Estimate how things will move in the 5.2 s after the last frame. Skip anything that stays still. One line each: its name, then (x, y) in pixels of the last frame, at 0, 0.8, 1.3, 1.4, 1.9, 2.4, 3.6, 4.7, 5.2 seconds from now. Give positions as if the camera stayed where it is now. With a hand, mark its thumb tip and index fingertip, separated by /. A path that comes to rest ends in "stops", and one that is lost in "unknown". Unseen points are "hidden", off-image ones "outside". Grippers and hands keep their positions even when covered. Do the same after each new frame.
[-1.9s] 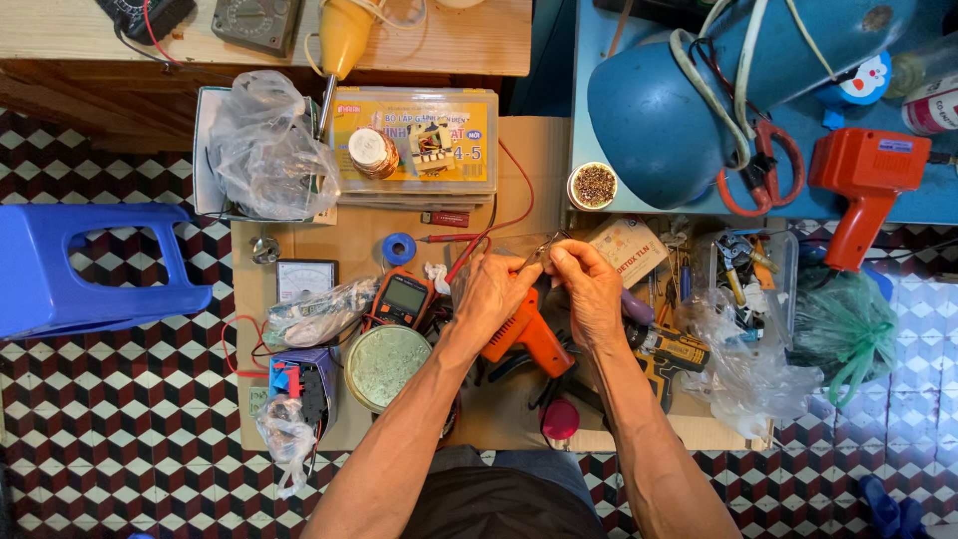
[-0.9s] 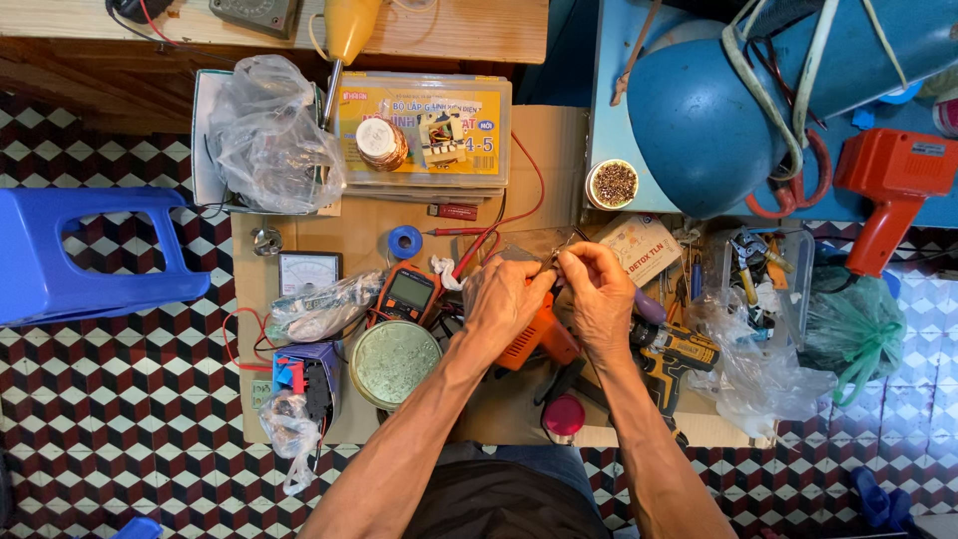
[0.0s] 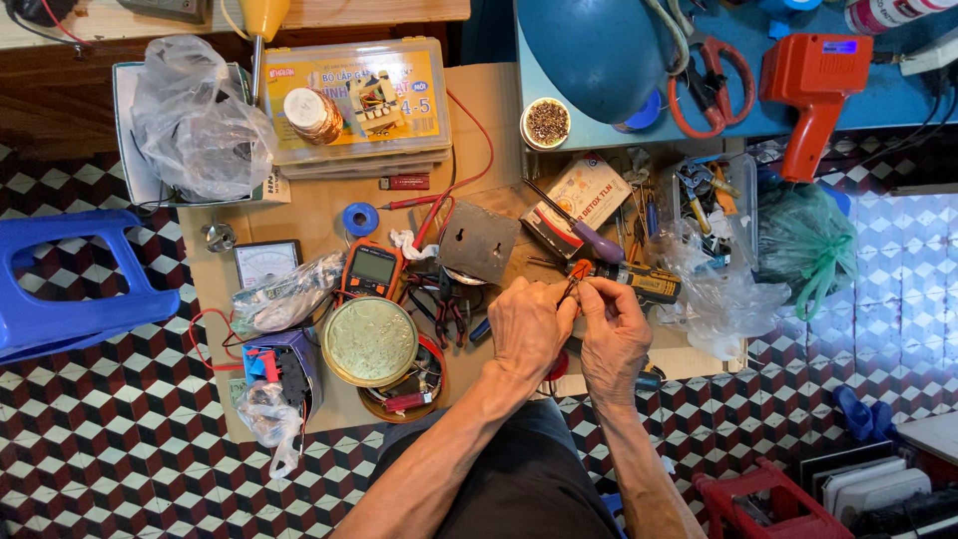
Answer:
orange soldering gun: (570, 293) (570, 317) (524, 417) (521, 416) (552, 420) (546, 418) (511, 419) (499, 477) (500, 488)
purple-handled screwdriver: (579, 228) (579, 228) (579, 228) (579, 228) (579, 228) (579, 228) (579, 228) (579, 228) (602, 244)
left hand: (576, 296)/(566, 295) (584, 318)/(585, 318) (545, 361)/(543, 367) (537, 357)/(538, 363) (558, 356)/(552, 342) (549, 354)/(545, 338) (514, 336)/(519, 316) (497, 367)/(515, 362) (491, 383)/(494, 376)
right hand: (585, 289)/(586, 282) (597, 314)/(598, 306) (551, 338)/(549, 341) (544, 336)/(539, 336) (568, 332)/(562, 329) (566, 328)/(556, 330) (520, 458)/(519, 345) (569, 293)/(568, 289) (592, 244)/(590, 228)

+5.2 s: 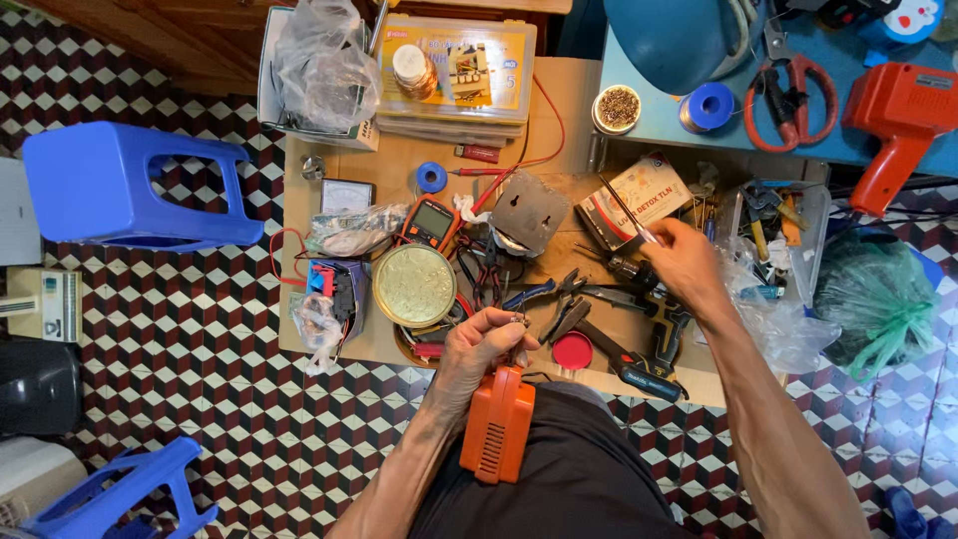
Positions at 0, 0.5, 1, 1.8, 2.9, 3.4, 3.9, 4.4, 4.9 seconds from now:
orange soldering gun: (498, 421) (502, 419) (508, 418) (510, 413) (520, 412) stops
purple-handled screwdriver: (647, 235) (644, 377) (650, 380) (664, 380) (691, 385) (692, 383) (696, 398) (693, 399) (687, 399)
left hand: (512, 327)/(517, 325) (521, 327)/(526, 327) (534, 327)/(542, 329) (540, 326)/(543, 326) (557, 333)/(566, 330) (558, 332)/(567, 326) (562, 332)/(579, 325) stops
right hand: (639, 240)/(641, 227) (654, 393)/(643, 380) (664, 401)/(650, 385) (668, 391)/(663, 392) (740, 412)/(732, 383) (725, 414)/(730, 384) (717, 408)/(712, 413) (702, 402)/(700, 410) (702, 404)/(704, 411)

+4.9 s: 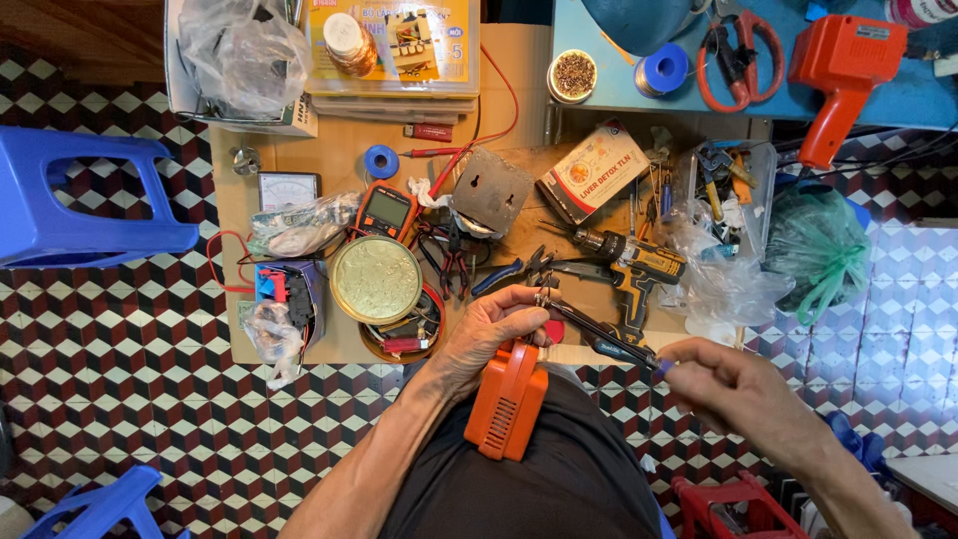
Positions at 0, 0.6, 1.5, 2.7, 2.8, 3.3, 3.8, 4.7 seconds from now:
left hand: (539, 315)/(552, 300) (543, 316)/(557, 301) (537, 312)/(554, 292) (544, 323)/(563, 305) (544, 322)/(564, 304) (544, 325)/(559, 303) (554, 330)/(549, 305) (522, 337)/(543, 325)
right hand: (679, 369)/(679, 374) (677, 381)/(686, 356) (652, 384)/(655, 354) (653, 389)/(660, 368) (654, 388)/(663, 368) (657, 387)/(678, 363) (663, 380)/(677, 358) (644, 376)/(664, 364)

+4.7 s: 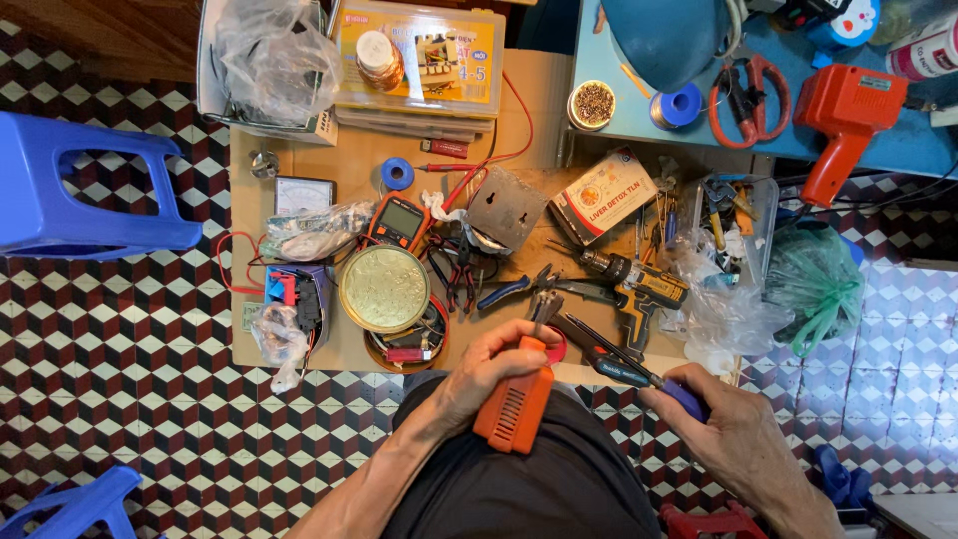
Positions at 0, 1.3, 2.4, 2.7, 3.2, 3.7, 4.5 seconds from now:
orange soldering gun: (516, 398) (473, 254) stops
purple-handled screwdriver: (660, 383) (535, 288) (562, 236) (560, 236) (559, 236) (560, 231) (557, 228)
left hand: (533, 354)/(553, 343) (503, 199)/(452, 185) (501, 207)/(472, 197) (502, 207)/(472, 196) (502, 208)/(471, 182) stops
right hand: (649, 399)/(668, 388) (506, 294)/(513, 303) (565, 248)/(568, 229) stops

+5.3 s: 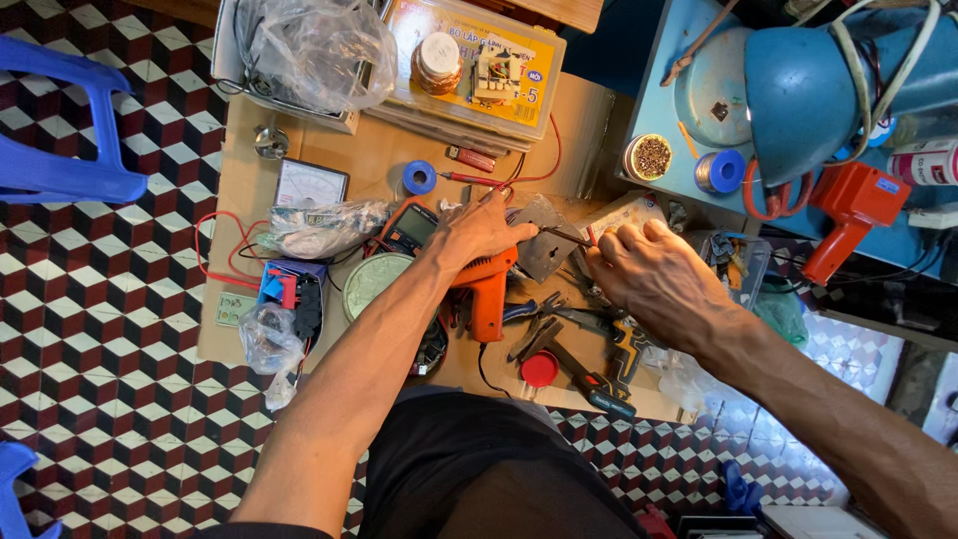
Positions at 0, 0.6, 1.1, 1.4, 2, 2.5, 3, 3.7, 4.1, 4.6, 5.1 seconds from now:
orange soldering gun: (484, 273) (497, 282) (500, 291) (499, 292) (498, 296) (498, 295) (498, 286) (489, 289) (529, 332) (622, 384) (642, 423)
purple-handled screwdriver: (591, 247) (599, 253) (607, 270) (608, 270) (610, 276) (608, 272) (599, 264) (570, 313) (579, 308) (573, 318) hidden
left hand: (534, 235)/(493, 193) (539, 235)/(499, 196) (541, 239)/(500, 203) (542, 240)/(504, 218) (541, 241)/(505, 217) (541, 239)/(506, 220) (538, 235)/(496, 200) (524, 232)/(494, 231) (555, 263)/(528, 280) (591, 282)/(601, 273) (620, 330)/(624, 322)
right hand: (628, 277)/(601, 251) (626, 263)/(625, 250) (641, 280)/(634, 261) (625, 288)/(635, 271) (599, 283)/(626, 280) (596, 279)/(620, 281) (596, 267)/(622, 285) (578, 318)/(580, 305) (549, 348)/(571, 293) (582, 373)/(596, 335) (578, 377)/(594, 345)

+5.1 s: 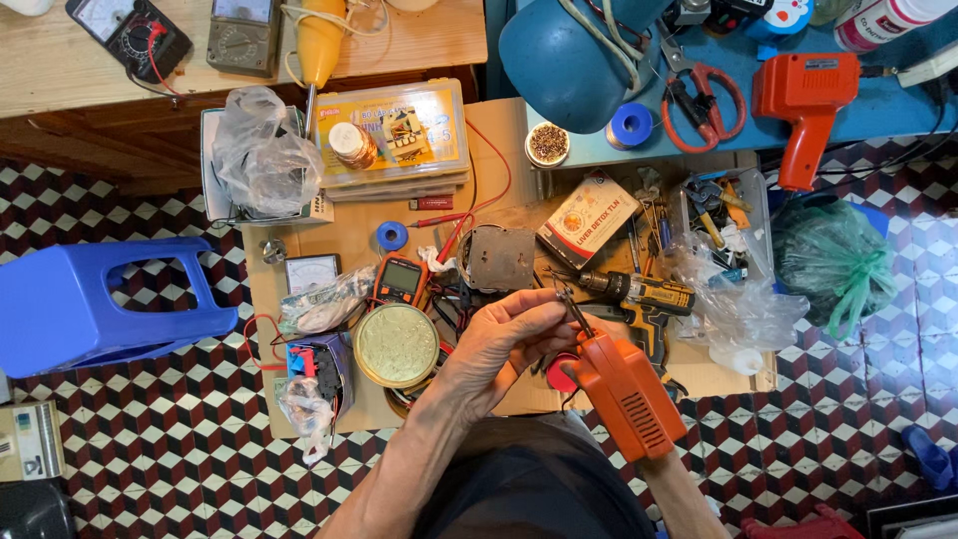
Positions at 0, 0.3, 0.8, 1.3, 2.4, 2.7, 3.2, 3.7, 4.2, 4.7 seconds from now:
orange soldering gun: (624, 392) (611, 393) (614, 391) (612, 387) (575, 395) (539, 394) (531, 401) (452, 440) (461, 437) (504, 418)
left hand: (547, 309)/(557, 300) (545, 315)/(555, 308) (550, 303)/(562, 275) (535, 275)/(556, 268) (525, 276)/(541, 275) (513, 276)/(526, 272) (493, 276)/(510, 280) (406, 313)/(422, 327) (435, 331)/(468, 336) (504, 322)/(526, 335)
right hand: (566, 367)/(575, 330) (583, 350)/(580, 312) (580, 352)/(578, 307) (554, 370)/(561, 335) (553, 384)/(580, 332) (568, 376)/(570, 334) (568, 381)/(555, 334) (493, 420)/(476, 387) (495, 419)/(494, 385) (684, 346)/(685, 343)

